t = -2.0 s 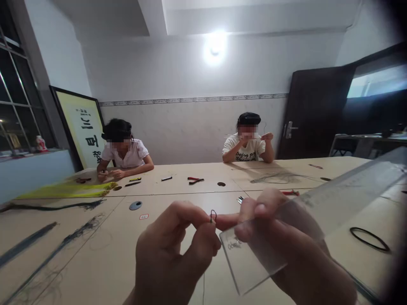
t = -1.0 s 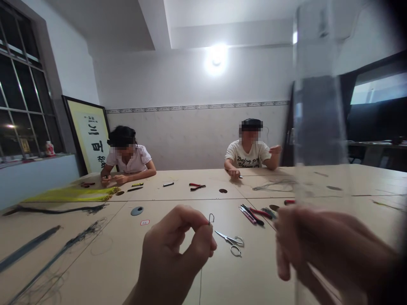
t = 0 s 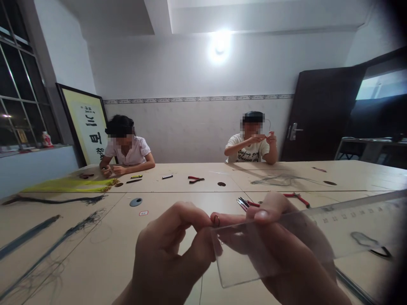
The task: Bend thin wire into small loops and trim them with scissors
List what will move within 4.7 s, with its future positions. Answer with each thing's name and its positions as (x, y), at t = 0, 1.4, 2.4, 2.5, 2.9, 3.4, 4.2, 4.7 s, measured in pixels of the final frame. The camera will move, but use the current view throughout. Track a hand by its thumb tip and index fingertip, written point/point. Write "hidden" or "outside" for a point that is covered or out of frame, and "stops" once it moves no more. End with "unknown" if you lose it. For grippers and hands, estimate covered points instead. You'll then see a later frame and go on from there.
clear plastic ruler: hidden hidden hidden (347, 218) (213, 248) (220, 296) stops
thin wire with looped end: (216, 223) (216, 224) (216, 226) (205, 215) (183, 202) (218, 206) (243, 239) (249, 260)
left hand: (209, 225)/(215, 242) (208, 225)/(212, 245) (206, 225)/(215, 245) (197, 217)/(205, 229) (203, 201)/(200, 205) (211, 209)/(213, 217) (227, 239)/(233, 253) (265, 297)/outside
right hand: (251, 210)/(258, 221) (255, 213)/(261, 229) (274, 213)/(266, 223) (281, 182)/(254, 200) (221, 278)/(239, 298) (228, 263)/(239, 273) (283, 125)/(286, 106) (264, 281)/(255, 280)

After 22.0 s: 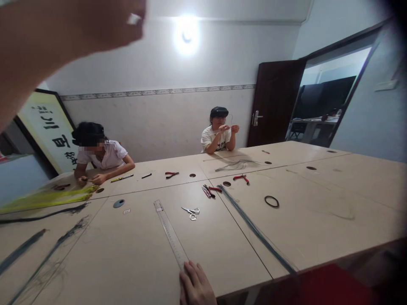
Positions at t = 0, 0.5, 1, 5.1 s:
thin wire with looped end: hidden (209, 188) (177, 195) (161, 187)
right hand: (179, 284)/(180, 273) (180, 284)/(180, 273) (202, 258)/(193, 259) unknown

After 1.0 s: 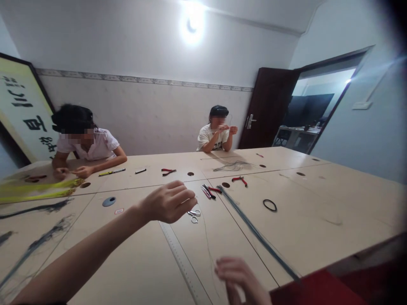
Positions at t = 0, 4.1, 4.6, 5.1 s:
thin wire with looped end: (196, 203) (170, 190) (166, 189) (171, 192)
left hand: (195, 202)/(193, 206) (166, 195)/(168, 199) (163, 194)/(165, 198) (166, 194)/(170, 202)

